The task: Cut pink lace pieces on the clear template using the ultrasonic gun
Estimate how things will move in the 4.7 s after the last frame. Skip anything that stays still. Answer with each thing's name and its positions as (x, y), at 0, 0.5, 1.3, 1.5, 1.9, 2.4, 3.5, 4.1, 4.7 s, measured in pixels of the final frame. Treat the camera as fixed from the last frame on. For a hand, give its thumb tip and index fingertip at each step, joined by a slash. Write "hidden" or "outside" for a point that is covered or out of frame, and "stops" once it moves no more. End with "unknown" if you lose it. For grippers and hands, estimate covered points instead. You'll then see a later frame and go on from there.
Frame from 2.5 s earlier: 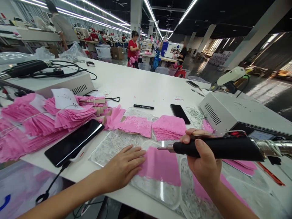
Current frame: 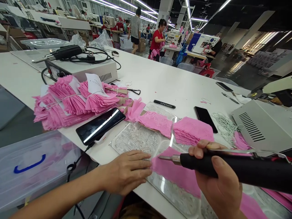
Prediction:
black ultrasonic cutting gun: (240, 168) (235, 171) (257, 170) outside (274, 169) (269, 167) outside outside outside
left hand: (146, 180)/(155, 175) (146, 183)/(155, 176) (144, 180)/(156, 172) (145, 181)/(159, 171) (143, 182)/(161, 170) (144, 181)/(161, 169) (142, 177)/(158, 169) stops
right hand: (213, 154)/(211, 151) (208, 157)/(204, 152) (225, 154)/(222, 147) (256, 151)/(257, 141) (230, 149)/(237, 148) (226, 148)/(233, 148) (267, 163)/(275, 164) (278, 177)/(284, 177) outside

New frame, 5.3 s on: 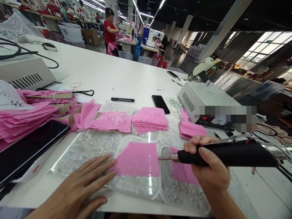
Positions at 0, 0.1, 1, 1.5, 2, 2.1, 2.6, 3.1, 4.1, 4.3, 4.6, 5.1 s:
black ultrasonic cutting gun: (228, 155) (240, 155) (228, 155) (261, 148) (248, 143) (248, 143) (257, 145) (248, 145) (266, 143) outside (291, 162) outside
left hand: (103, 192)/(118, 172) (102, 191)/(116, 171) (104, 190)/(117, 169) (139, 196)/(151, 182) (185, 186)/(183, 168) (185, 186)/(184, 167) (180, 182)/(185, 164) (190, 189)/(184, 165) (182, 179)/(186, 164) (190, 184)/(192, 167) (191, 186)/(195, 168) (189, 186)/(195, 168)
right hand: (202, 147)/(204, 145) (213, 147)/(213, 144) (200, 148)/(202, 147) (227, 139)/(231, 136) (218, 136)/(219, 133) (220, 136)/(221, 132) (230, 137)/(231, 134) (221, 138)/(222, 134) (233, 135)/(235, 132) (261, 146)/(261, 143) (261, 153)/(260, 149) (260, 149)/(259, 146)

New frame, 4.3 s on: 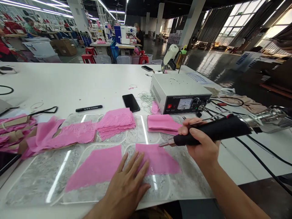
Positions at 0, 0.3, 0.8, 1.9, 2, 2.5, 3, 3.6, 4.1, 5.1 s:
black ultrasonic cutting gun: (215, 130) (218, 137) (217, 136) (238, 145) (239, 148) (234, 148) (265, 166) (267, 168) (259, 167) (231, 154)
left hand: (148, 179)/(150, 162) (153, 180)/(156, 161) (153, 180)/(156, 161) (150, 176)/(156, 161) (151, 176)/(156, 161) (151, 177)/(157, 161) (153, 178)/(159, 163) (153, 179)/(158, 163) (153, 179)/(159, 164) (139, 190)/(145, 174)
right hand: (191, 129)/(192, 126) (197, 134)/(197, 131) (196, 131)/(197, 128) (210, 138)/(211, 135) (213, 142)/(213, 139) (207, 143)/(209, 141) (233, 158)/(230, 153) (234, 159)/(233, 155) (227, 156)/(227, 152) (208, 145)/(209, 142)

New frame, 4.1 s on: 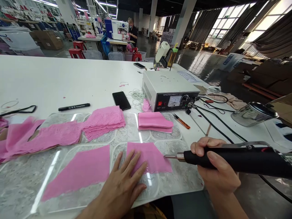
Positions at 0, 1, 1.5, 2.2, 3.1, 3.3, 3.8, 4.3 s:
black ultrasonic cutting gun: (237, 160) (217, 147) (183, 133) (199, 134) (189, 135) (188, 134) (179, 138) (180, 140)
left hand: (142, 178)/(148, 163) (127, 192)/(134, 174) (126, 200)/(131, 180) (126, 198)/(131, 181) (126, 203)/(132, 182) (126, 205)/(131, 183) stops
right hand: (210, 151)/(210, 147) (193, 141)/(194, 138) (152, 132)/(154, 129) (169, 133)/(170, 129) (158, 134)/(159, 131) (158, 134)/(160, 131) (149, 139)/(150, 134) (151, 142)/(150, 137)

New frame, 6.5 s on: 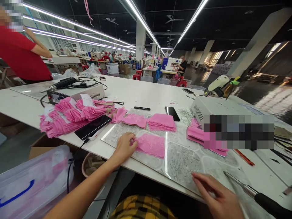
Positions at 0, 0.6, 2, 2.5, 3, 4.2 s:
pink lace piece: hidden hidden (158, 121) (158, 120) (157, 120) (144, 141)
left hand: (134, 142)/(135, 143) (131, 151)/(135, 144) (150, 121)/(150, 119) (151, 120)/(152, 117) (154, 115)/(153, 113) (151, 122)/(150, 120)

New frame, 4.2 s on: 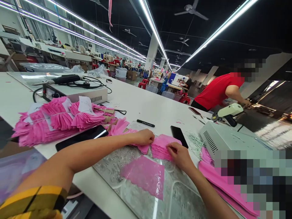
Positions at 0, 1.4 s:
left hand: (155, 144)/(154, 141) (169, 135)/(166, 133)
right hand: (168, 148)/(165, 149) (169, 132)/(170, 133)

